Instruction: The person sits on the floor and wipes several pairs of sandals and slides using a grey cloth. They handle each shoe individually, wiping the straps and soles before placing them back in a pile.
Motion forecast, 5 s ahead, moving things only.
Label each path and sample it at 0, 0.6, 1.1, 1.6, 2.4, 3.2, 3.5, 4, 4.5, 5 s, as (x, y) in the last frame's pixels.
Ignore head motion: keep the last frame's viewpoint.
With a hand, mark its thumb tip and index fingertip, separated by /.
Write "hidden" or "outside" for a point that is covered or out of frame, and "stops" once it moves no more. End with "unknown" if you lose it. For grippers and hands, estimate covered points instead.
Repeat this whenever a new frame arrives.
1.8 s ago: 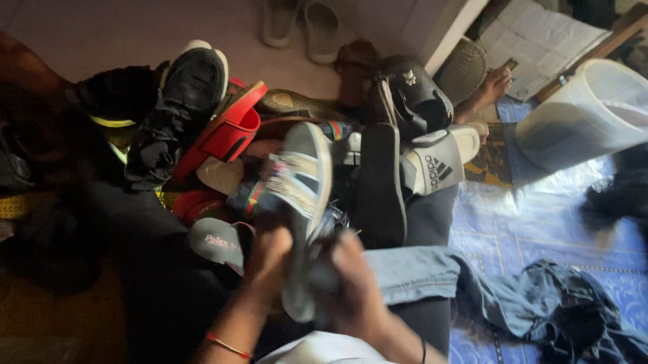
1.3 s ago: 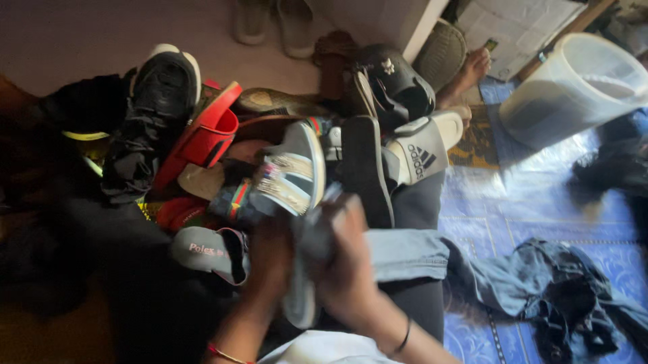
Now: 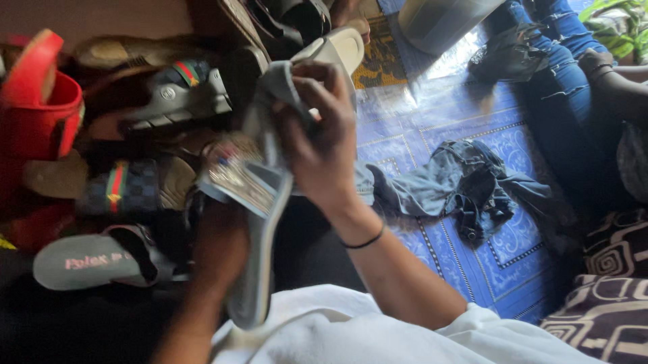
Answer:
light blue jeweled sandal: (253, 202) (283, 177) (168, 138) (233, 188) (172, 167) (173, 137) (192, 142) (193, 154) (192, 155) (186, 156)
grey-blue denim cloth (jeans leg): (278, 101) (323, 70) (218, 218) (267, 121) (230, 197) (187, 210) (192, 197) (193, 199) (204, 179) (201, 185)
left hand: (239, 206)/(239, 185) (255, 169)/(262, 170) (170, 167)/(178, 151) (226, 201)/(230, 178) (179, 186)/(188, 155) (170, 170)/(201, 161) (159, 179)/(191, 164) (148, 163)/(182, 148) (178, 163)/(190, 152) (164, 173)/(180, 164)
right hand: (284, 112)/(282, 95) (318, 76)/(312, 72) (226, 223)/(224, 195) (256, 148)/(265, 124) (242, 197)/(232, 166) (207, 268)/(187, 251) (196, 253)/(202, 197) (207, 247)/(201, 174) (212, 235)/(201, 166) (215, 253)/(201, 184)

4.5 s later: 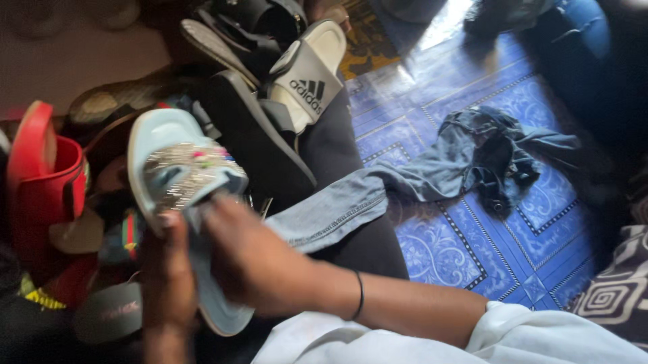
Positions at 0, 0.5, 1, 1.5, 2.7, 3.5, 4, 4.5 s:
light blue jeweled sandal: (189, 197) (185, 198) (195, 215) (215, 208) (222, 200) (235, 221) (212, 214) (206, 199)
grey-blue denim cloth (jeans leg): (202, 222) (201, 228) (202, 236) (223, 229) (233, 227) (245, 236) (223, 237) (224, 236)
left hand: (176, 212)/(189, 193) (165, 223)/(184, 205) (153, 235)/(183, 201) (181, 227)/(208, 195) (157, 226)/(210, 193) (211, 227)/(223, 203) (173, 228)/(210, 200) (176, 213)/(198, 193)
right hand: (221, 273)/(196, 211) (229, 289)/(199, 229) (219, 263)/(203, 222) (249, 264)/(220, 230) (257, 258)/(235, 206) (258, 256)/(228, 214) (245, 255)/(212, 211) (256, 274)/(225, 225)

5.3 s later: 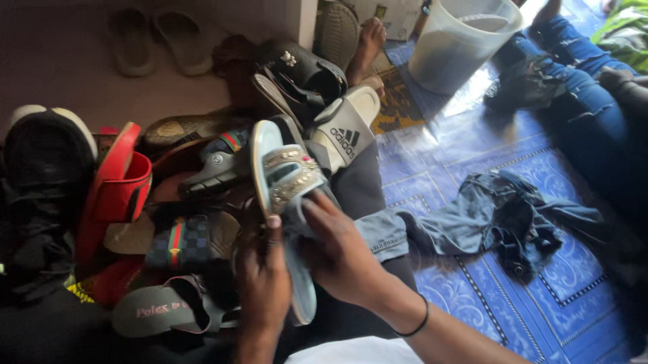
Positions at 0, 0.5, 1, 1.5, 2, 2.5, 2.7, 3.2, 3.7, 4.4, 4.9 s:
light blue jeweled sandal: (286, 202) (305, 194) (303, 225) (291, 255) (308, 242) (292, 241) (305, 239) (285, 238) (291, 238) (305, 234) (288, 254)
grey-blue denim cloth (jeans leg): (300, 224) (320, 217) (310, 180) (283, 198) (333, 169) (298, 190) (319, 169) (283, 199) (297, 186) (314, 156) (269, 199)
left hand: (272, 218)/(271, 200) (288, 216)/(290, 194) (297, 234)/(292, 214) (307, 254)/(291, 223) (309, 262)/(292, 206) (294, 254)/(283, 216) (305, 258)/(288, 208) (297, 245)/(284, 210) (302, 249)/(295, 206) (315, 248)/(310, 215) (304, 250)/(298, 221)
right hand: (304, 253)/(287, 207) (310, 225)/(302, 182) (318, 226)/(308, 180) (303, 266)/(281, 215) (336, 202)/(320, 175) (316, 227)/(326, 186) (323, 198)/(316, 175) (300, 226)/(286, 205) (319, 223)/(304, 197) (341, 207)/(317, 186) (310, 245)/(297, 226)

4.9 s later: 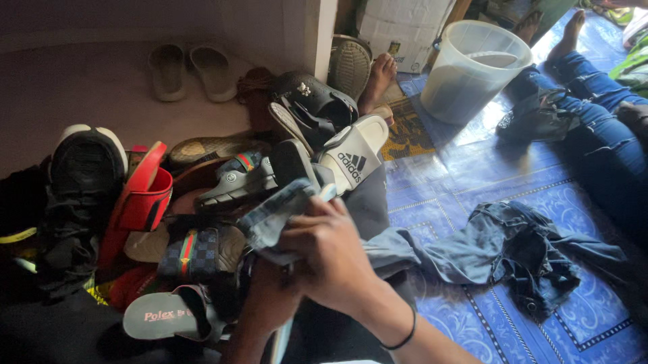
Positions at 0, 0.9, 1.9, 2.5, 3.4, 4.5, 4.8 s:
light blue jeweled sandal: (292, 271) (307, 263) (327, 266) (332, 275) (317, 288) (297, 261) (286, 265)
grey-blue denim cloth (jeans leg): (275, 217) (322, 188) (343, 191) (347, 204) (328, 222) (307, 188) (290, 186)
left hand: (307, 268)/(303, 240) (301, 293)/(295, 246) (327, 274)/(314, 238) (327, 290)/(319, 257) (320, 297)/(313, 247) (293, 274)/(283, 235) (279, 285)/(277, 246)
right hand: (311, 263)/(299, 243) (330, 203)/(327, 182) (350, 221)/(358, 193) (361, 243)/(355, 220) (359, 270)/(346, 240) (332, 245)/(319, 218) (314, 237)/(303, 212)

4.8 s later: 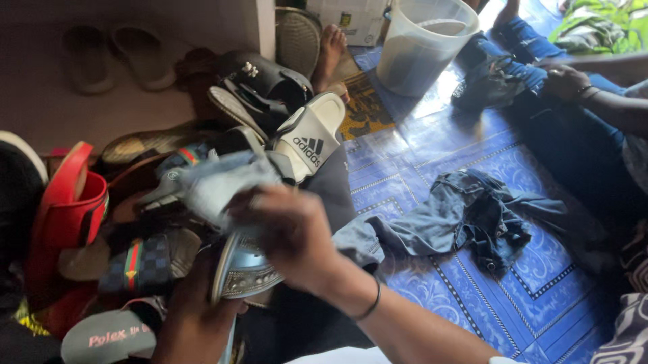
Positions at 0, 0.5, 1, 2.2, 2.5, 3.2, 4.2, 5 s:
light blue jeweled sandal: (243, 268) (241, 292) (271, 262) (250, 273) (243, 274) (228, 285) (242, 280) (261, 261)
grey-blue denim cloth (jeans leg): (228, 187) (212, 221) (264, 164) (248, 171) (229, 181) (203, 239) (226, 198) (262, 172)
left hand: (237, 291)/(231, 249) (259, 299)/(243, 251) (267, 296)/(261, 241) (257, 292)/(234, 245) (237, 302)/(219, 250) (240, 288)/(220, 249) (249, 291)/(229, 251) (270, 283)/(256, 245)
right hand: (263, 240)/(245, 216) (247, 275)/(225, 235) (297, 199)/(301, 160) (261, 233)/(228, 216) (253, 224)/(222, 203) (245, 277)/(219, 243) (249, 238)/(224, 208) (272, 208)/(258, 181)

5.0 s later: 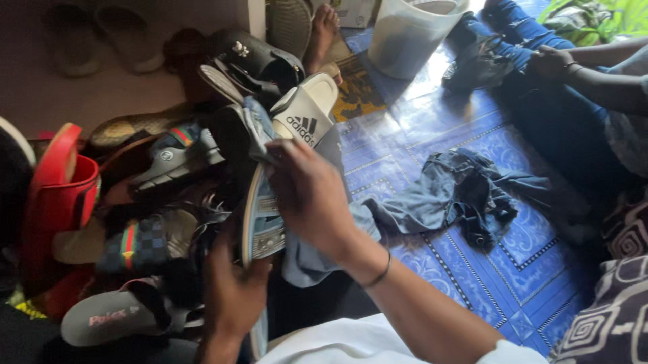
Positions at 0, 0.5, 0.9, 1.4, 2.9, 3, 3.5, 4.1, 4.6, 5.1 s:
light blue jeweled sandal: (261, 227) (207, 230) (141, 186) (251, 148) (247, 196) (247, 191) (213, 206) (173, 204) (176, 184) (192, 184)
grey-blue denim cloth (jeans leg): (263, 136) (184, 152) (199, 218) (265, 197) (266, 221) (262, 217) (234, 236) (215, 229) (219, 228) (239, 221)
left hand: (270, 249)/(256, 213) (217, 231)/(204, 207) (153, 207)/(157, 183) (233, 155)/(230, 141) (238, 203)/(240, 207) (234, 200)/(238, 209) (207, 209)/(217, 224) (157, 208)/(181, 217) (177, 211)/(176, 201) (182, 197)/(206, 226)
right hand: (273, 173)/(260, 145) (239, 214)/(205, 184) (238, 289)/(203, 249) (280, 253)/(254, 211) (253, 232)/(239, 192) (256, 236)/(239, 195) (238, 266)/(211, 213) (227, 289)/(192, 234) (241, 301)/(203, 237) (249, 293)/(217, 223)

